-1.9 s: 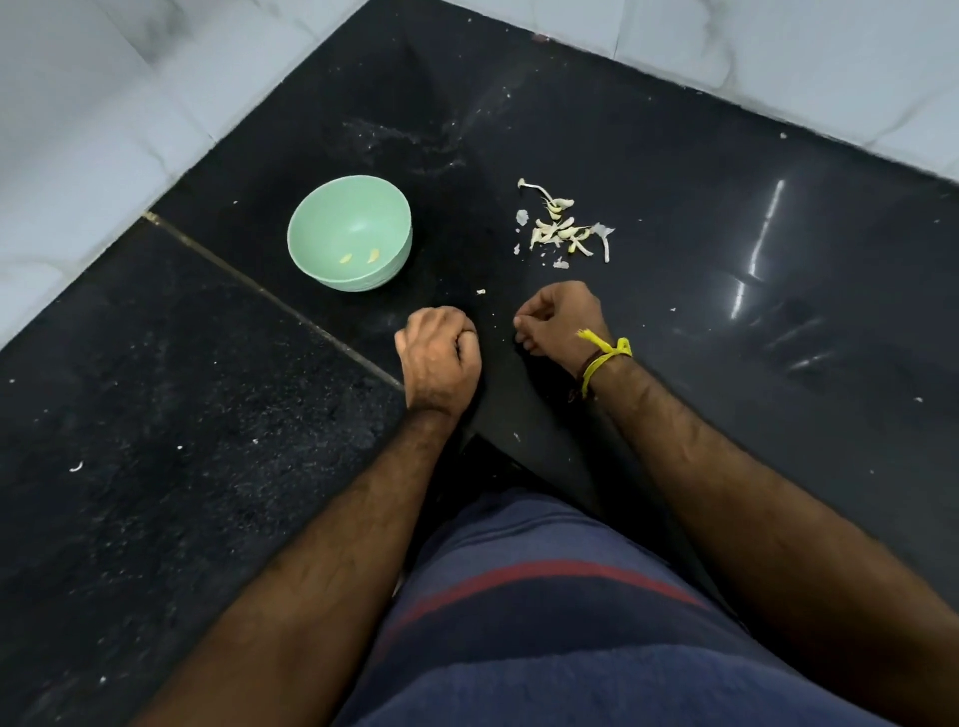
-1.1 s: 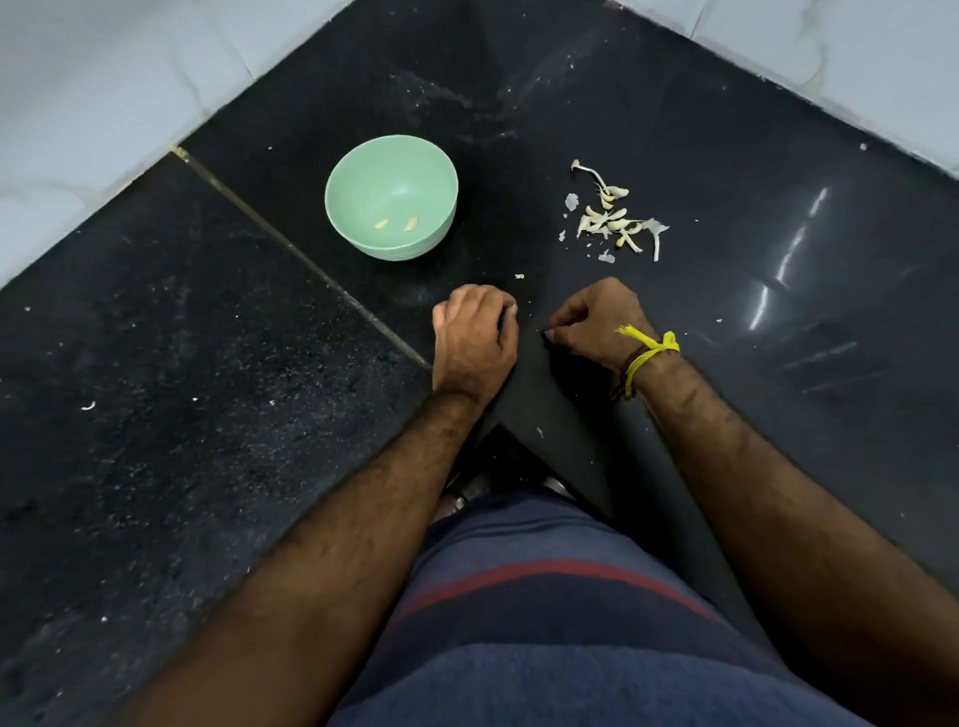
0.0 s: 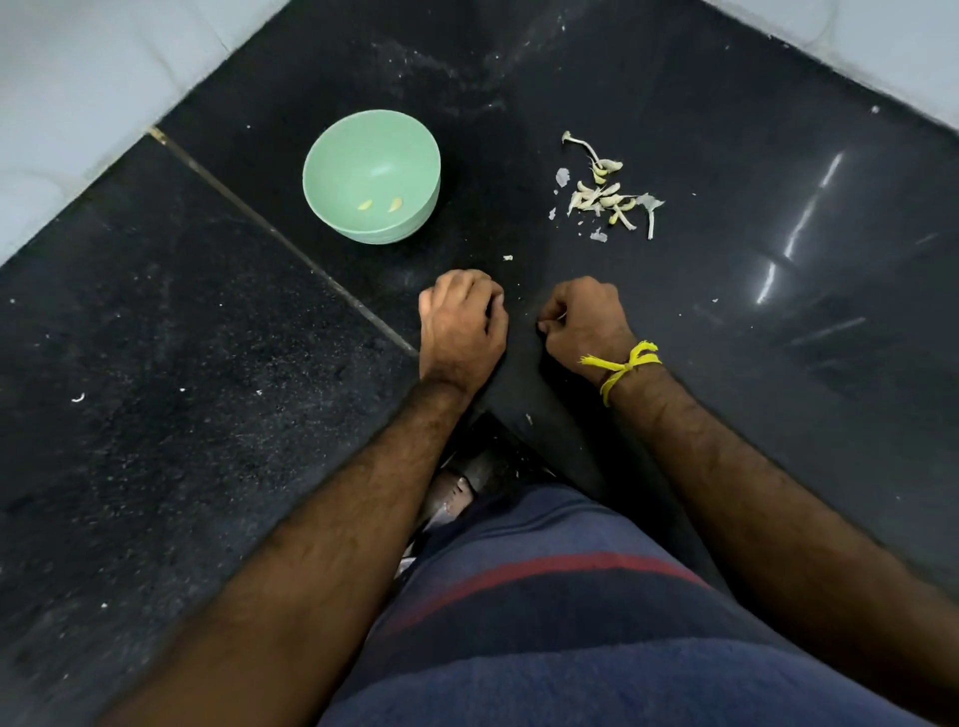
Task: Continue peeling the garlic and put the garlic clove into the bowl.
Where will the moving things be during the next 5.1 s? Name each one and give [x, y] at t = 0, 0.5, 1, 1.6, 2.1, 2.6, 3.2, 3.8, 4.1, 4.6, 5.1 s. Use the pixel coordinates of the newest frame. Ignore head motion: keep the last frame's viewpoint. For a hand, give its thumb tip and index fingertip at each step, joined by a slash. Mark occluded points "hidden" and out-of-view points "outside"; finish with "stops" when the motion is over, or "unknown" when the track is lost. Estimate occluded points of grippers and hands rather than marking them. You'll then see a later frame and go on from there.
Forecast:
small garlic clove: hidden hidden hidden [540, 324] [538, 324] [528, 320] [528, 312] [530, 300] [490, 286] [517, 284] [520, 307]
left hand: [495, 302]/[495, 296] [500, 306]/[499, 299] [502, 305]/[501, 300] [532, 326]/[533, 319] [527, 321]/[535, 330] [518, 320]/[522, 330] [518, 312]/[516, 308] [523, 308]/[528, 301] [486, 294]/[488, 288] [509, 296]/[508, 297] [510, 310]/[515, 313]
right hand: [553, 327]/[542, 329] [548, 320]/[545, 313] [535, 300]/[539, 300] [547, 327]/[548, 320] [542, 321]/[540, 325] [532, 320]/[523, 318] [534, 317]/[526, 308] [516, 310]/[519, 302] [513, 295]/[499, 281] [520, 289]/[516, 281] [521, 312]/[516, 301]

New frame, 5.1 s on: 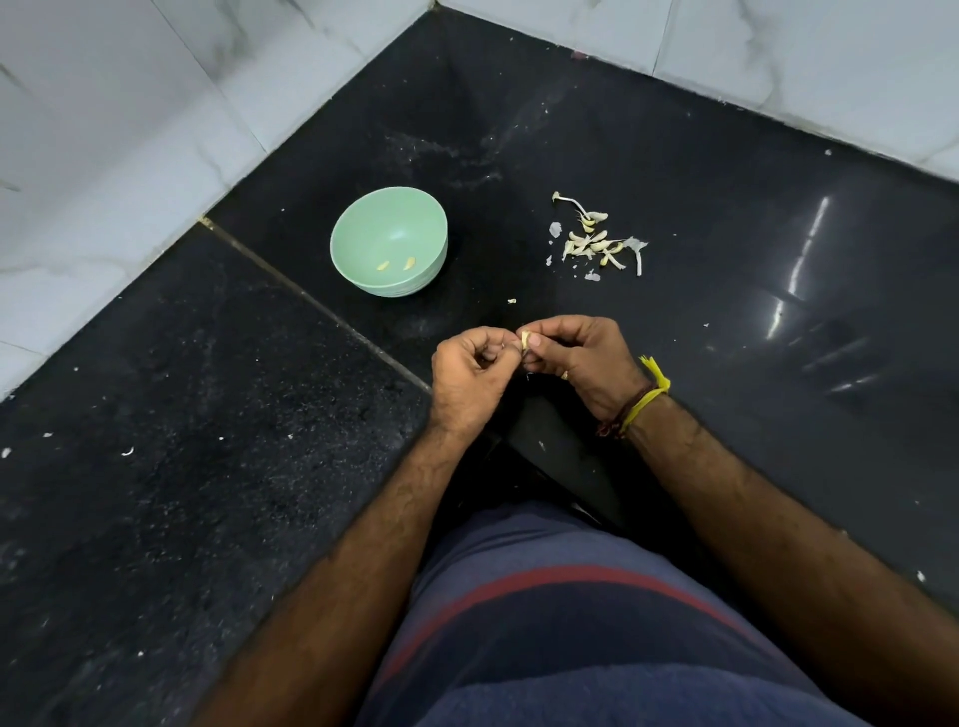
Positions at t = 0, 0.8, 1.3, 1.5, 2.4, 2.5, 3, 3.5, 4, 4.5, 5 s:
left hand: [515, 344]/[520, 346] [504, 339]/[499, 359] [512, 346]/[509, 335] [509, 344]/[510, 343] [503, 351]/[508, 355] [505, 348]/[509, 351] [505, 342]/[503, 333] [512, 344]/[516, 340] [510, 352]/[511, 347] [517, 349]/[513, 354] [508, 342]/[508, 363]

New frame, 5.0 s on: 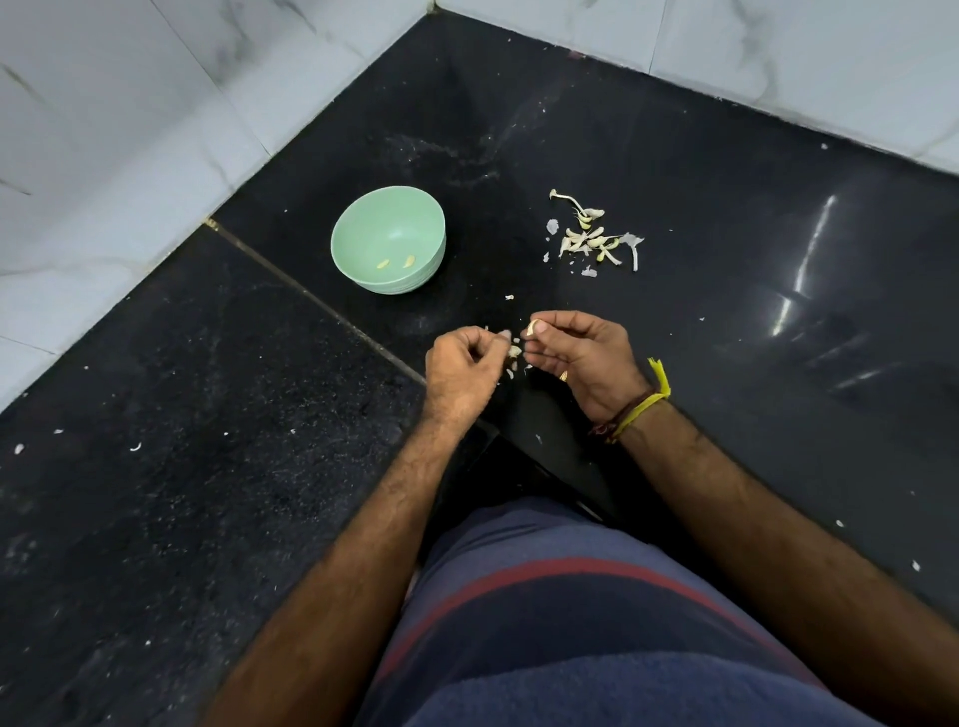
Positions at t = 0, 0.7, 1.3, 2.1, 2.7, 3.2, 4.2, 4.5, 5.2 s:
small garlic clove: [530, 327] [522, 330] [520, 336] [517, 338] [520, 338] [518, 343] [519, 338] [518, 341] [513, 350]
left hand: [505, 337]/[505, 357] [510, 337]/[511, 327] [507, 342]/[508, 334] [505, 340]/[500, 340] [509, 346]/[511, 341] [511, 345]/[513, 344] [510, 348]/[514, 344] [510, 349]/[516, 344] [511, 357]/[504, 366]
right hand: [533, 331]/[530, 323] [525, 340]/[526, 330] [524, 342]/[523, 333] [517, 347]/[509, 336] [524, 340]/[521, 331] [520, 346]/[518, 339] [523, 342]/[517, 334] [522, 348]/[516, 340] [517, 353]/[505, 349]

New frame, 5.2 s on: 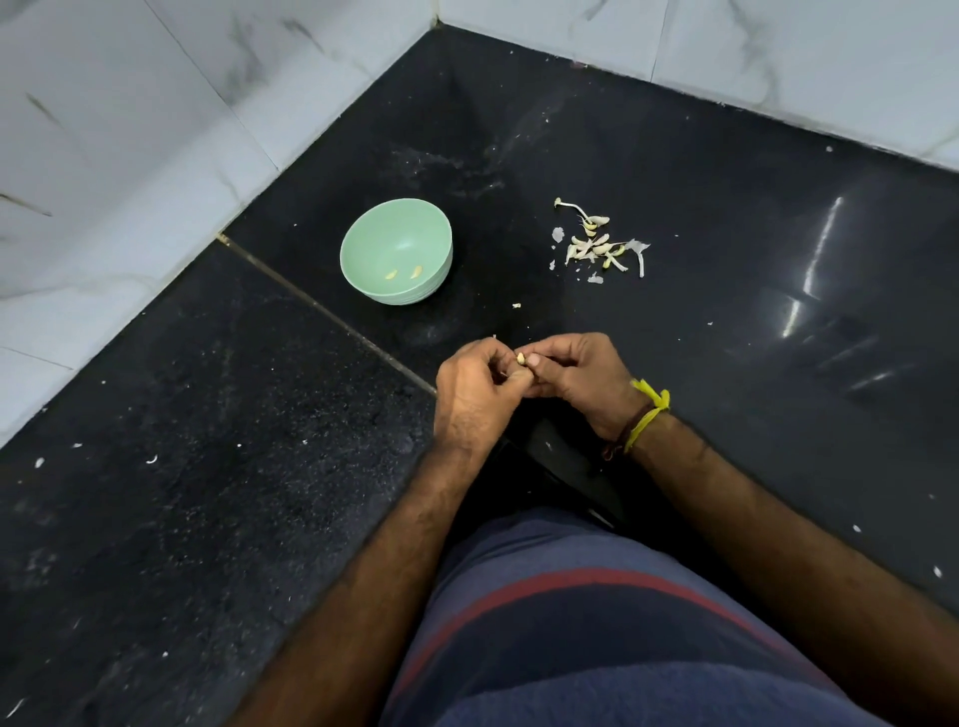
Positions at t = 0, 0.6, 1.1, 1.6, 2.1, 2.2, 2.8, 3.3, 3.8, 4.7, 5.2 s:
small garlic clove: [521, 358] [552, 335] [531, 342] [528, 354] [522, 352] [522, 352] [524, 349] [525, 345] [517, 348] [470, 256] [397, 264]
left hand: [519, 366]/[512, 374] [490, 361]/[493, 355] [520, 348]/[516, 340] [512, 362]/[516, 356] [510, 355]/[513, 354] [507, 355]/[511, 355] [506, 356]/[514, 329] [514, 349]/[515, 344] [506, 353]/[512, 355] [472, 349]/[471, 349] [471, 351]/[468, 349]
right hand: [525, 361]/[513, 357] [550, 328]/[542, 322] [526, 339]/[522, 338] [521, 349]/[519, 346] [520, 355]/[517, 340] [521, 356]/[519, 339] [529, 353]/[524, 339] [524, 346]/[524, 337] [515, 353]/[516, 339] [455, 261]/[452, 250] [444, 235]/[442, 230]

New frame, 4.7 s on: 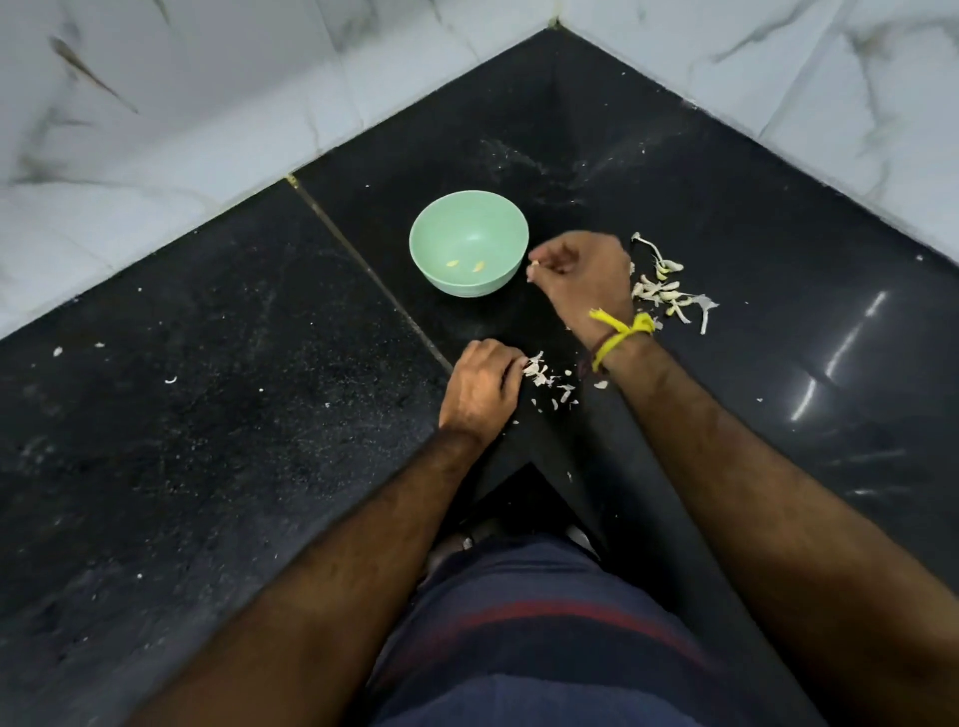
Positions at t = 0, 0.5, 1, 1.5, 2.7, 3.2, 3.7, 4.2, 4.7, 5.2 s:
small garlic clove: [533, 265] [458, 253] stops
small garlic clove: hidden hidden hidden hidden hidden [641, 312] [624, 370] [617, 400] [611, 400] [605, 401]
papery garlic peel scraps: [544, 376] [544, 376] [544, 376] [560, 388] hidden hidden [520, 355] stops
left hand: [517, 360]/[515, 359] [515, 361]/[512, 358] [508, 351]/[512, 343] [584, 392]/[563, 353] [585, 384]/[569, 350] [575, 386]/[568, 384] [584, 391]/[580, 385] [575, 383]/[576, 373] [589, 389]/[583, 359] [589, 392]/[580, 362]
right hand: [530, 271]/[530, 259] [524, 241]/[523, 235] [580, 372]/[562, 354] [607, 342]/[598, 328] [674, 257]/[673, 259] [638, 320]/[640, 319] [623, 375]/[625, 379] [628, 401]/[616, 394] [620, 403]/[615, 399] [613, 403]/[613, 400]

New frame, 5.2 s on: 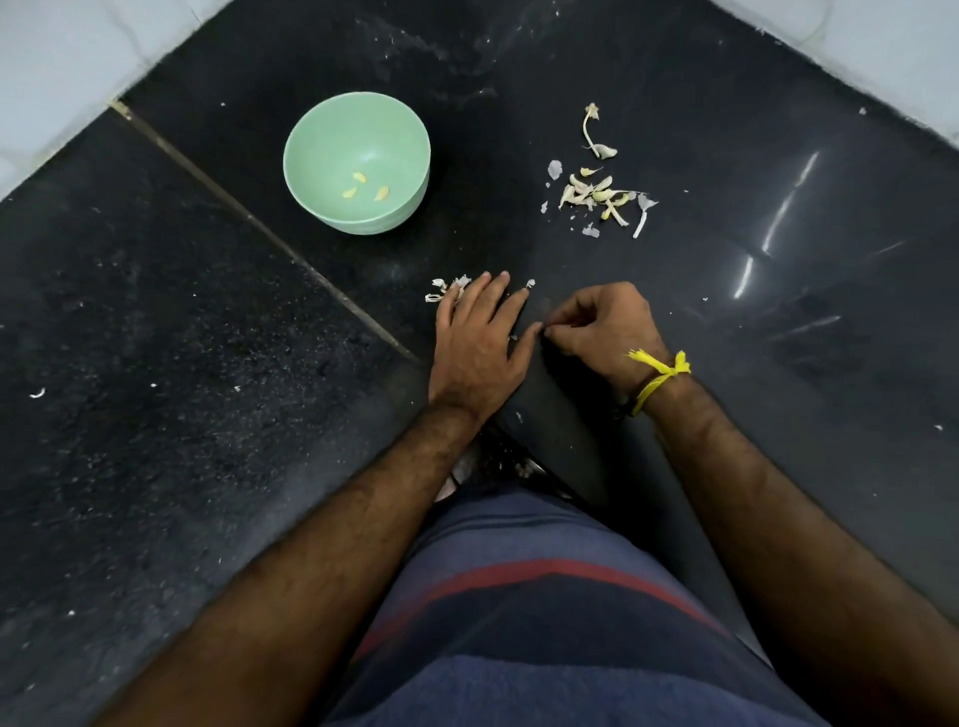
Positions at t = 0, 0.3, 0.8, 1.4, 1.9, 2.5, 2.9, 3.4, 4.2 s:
small garlic clove: [545, 330] [547, 335] hidden hidden hidden hidden hidden [564, 327] [560, 305]
left hand: [529, 322]/[515, 289] [529, 323]/[515, 289] [529, 321]/[514, 288] [526, 320]/[511, 289] [524, 322]/[511, 291] [524, 323]/[512, 290] [525, 324]/[515, 288] [524, 321]/[525, 292] [539, 308]/[540, 293]
right hand: [554, 330]/[554, 327] [553, 337]/[549, 331] [562, 330]/[567, 329] [574, 347]/[572, 334] [567, 334]/[575, 337] [553, 345]/[553, 338] [559, 345]/[553, 342] [568, 333]/[572, 330] [575, 303]/[564, 299]

